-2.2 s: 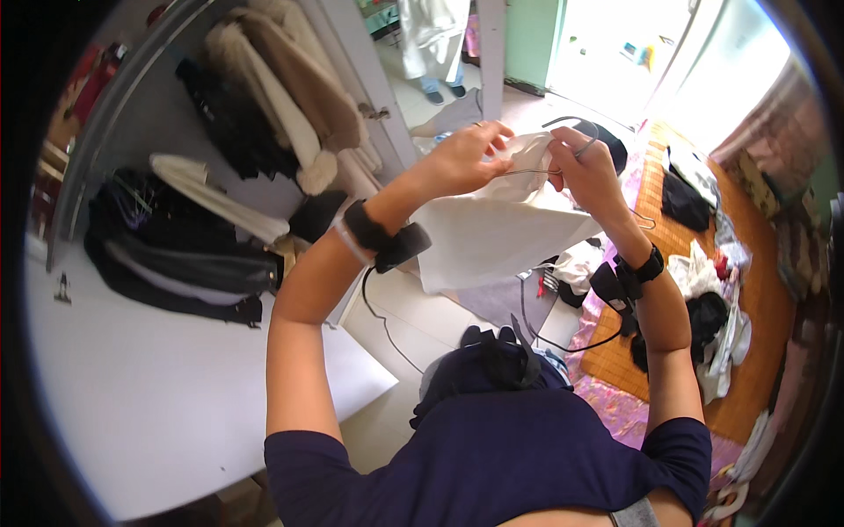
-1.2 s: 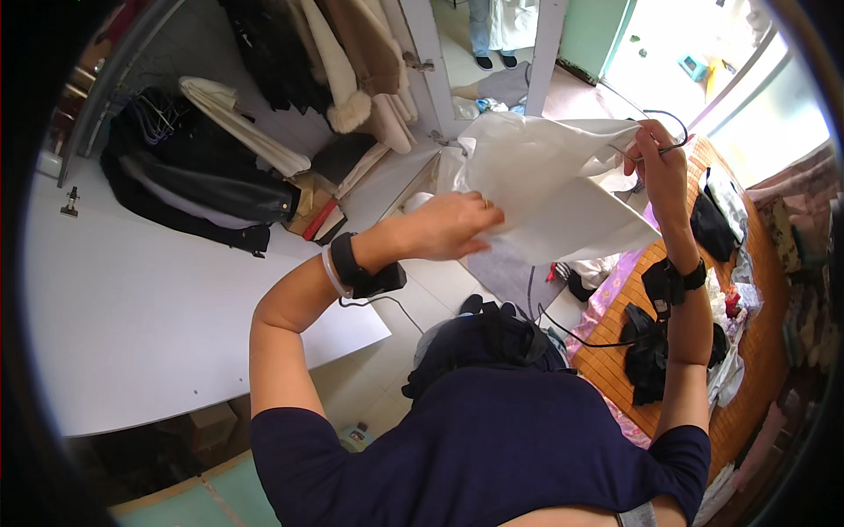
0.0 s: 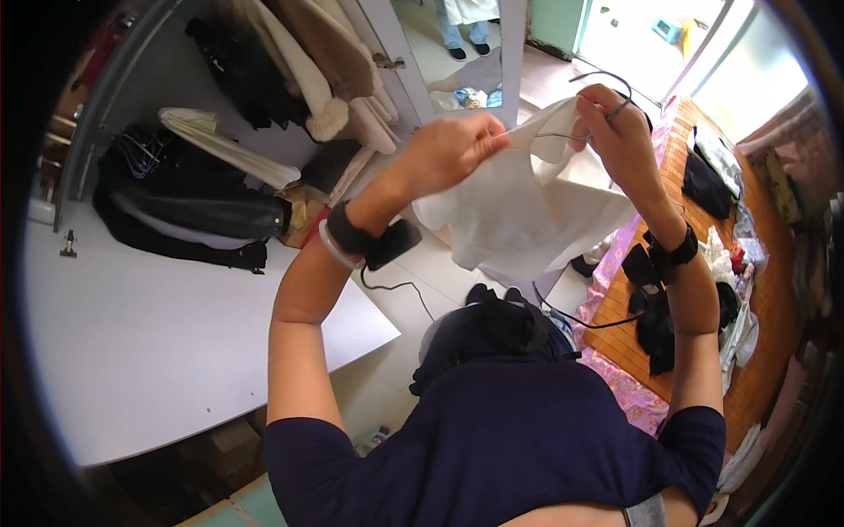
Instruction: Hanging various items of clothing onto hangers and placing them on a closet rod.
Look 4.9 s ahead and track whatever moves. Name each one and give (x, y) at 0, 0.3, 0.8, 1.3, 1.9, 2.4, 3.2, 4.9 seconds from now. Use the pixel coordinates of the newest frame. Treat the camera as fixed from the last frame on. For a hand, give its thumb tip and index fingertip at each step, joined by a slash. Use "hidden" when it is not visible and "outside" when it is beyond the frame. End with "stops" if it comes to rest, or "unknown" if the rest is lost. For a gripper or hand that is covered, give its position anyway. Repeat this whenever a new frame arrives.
white blouse: (525, 198) (508, 197) (505, 206) (482, 210) (488, 193) (495, 192) (530, 165) (611, 145)
metal wire hanger: (583, 140) (580, 142) (559, 182) (530, 167) (513, 147) (501, 135) (548, 80) hidden
left hand: (501, 137)/(495, 128) (485, 150)/(477, 142) (458, 157)/(445, 147) (429, 157)/(423, 150) (406, 143)/(401, 137) (395, 135)/(384, 132) (469, 103)/(459, 103) (615, 220)/(612, 200)
right hand: (581, 99)/(576, 108) (588, 127)/(578, 131) (564, 187)/(570, 176) (560, 174)/(563, 163) (591, 163)/(576, 153) (609, 151)/(601, 129) (644, 137)/(649, 133) unknown

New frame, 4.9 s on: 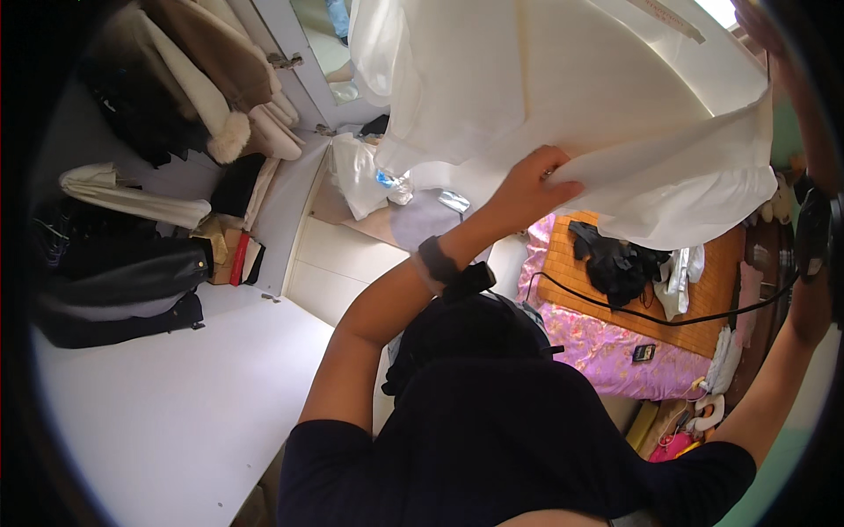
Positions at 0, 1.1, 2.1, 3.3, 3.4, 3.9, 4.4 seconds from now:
white blouse: (561, 112) (537, 94) (516, 201) (512, 204) (511, 205) (508, 212) (505, 208)
metal wire hanger: hidden outside (527, 113) (513, 142) (512, 143) (507, 145) (499, 142)
left hand: (575, 187)/(567, 167) (484, 142)/(478, 133) (500, 106)/(495, 105) (502, 153)/(485, 131) (503, 155)/(483, 131) (502, 170)/(479, 137) (496, 165)/(470, 146)

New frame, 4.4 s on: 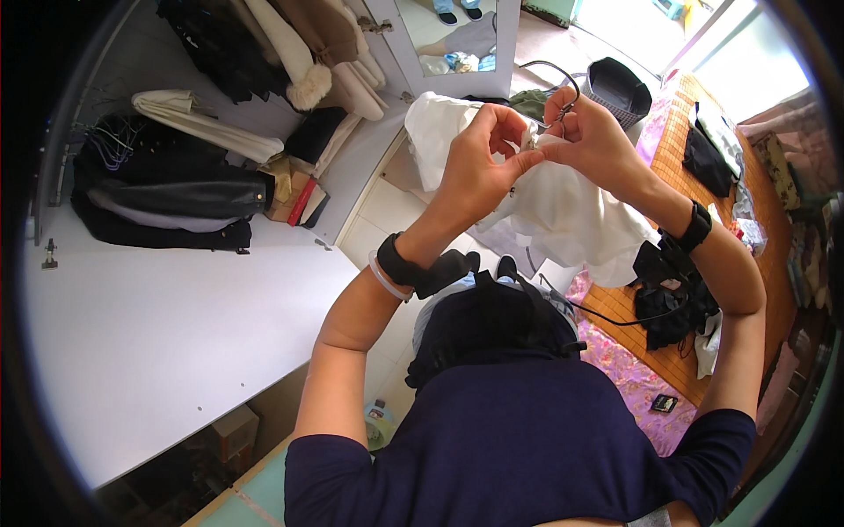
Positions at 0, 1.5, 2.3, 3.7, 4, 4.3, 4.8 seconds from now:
white blouse: (547, 198) (533, 190) (529, 128) (313, 126) (259, 114) (241, 104) (212, 71)
metal wire hanger: (554, 129) (540, 123) (647, 59) (308, 39) (278, 52) (244, 60) (203, 20)
left hand: (545, 151)/(522, 127) (522, 139)/(513, 131) (409, 55)/(391, 30) (343, 92)/(346, 79) (264, 87)/(260, 71) (237, 71)/(236, 69) (185, 34)/(188, 33)
right hand: (544, 146)/(549, 120) (531, 137)/(539, 111) (680, 27)/(666, 49) (307, 5)/(320, 21) (274, 20)/(282, 31) (243, 53)/(238, 51) (264, 20)/(262, 21)

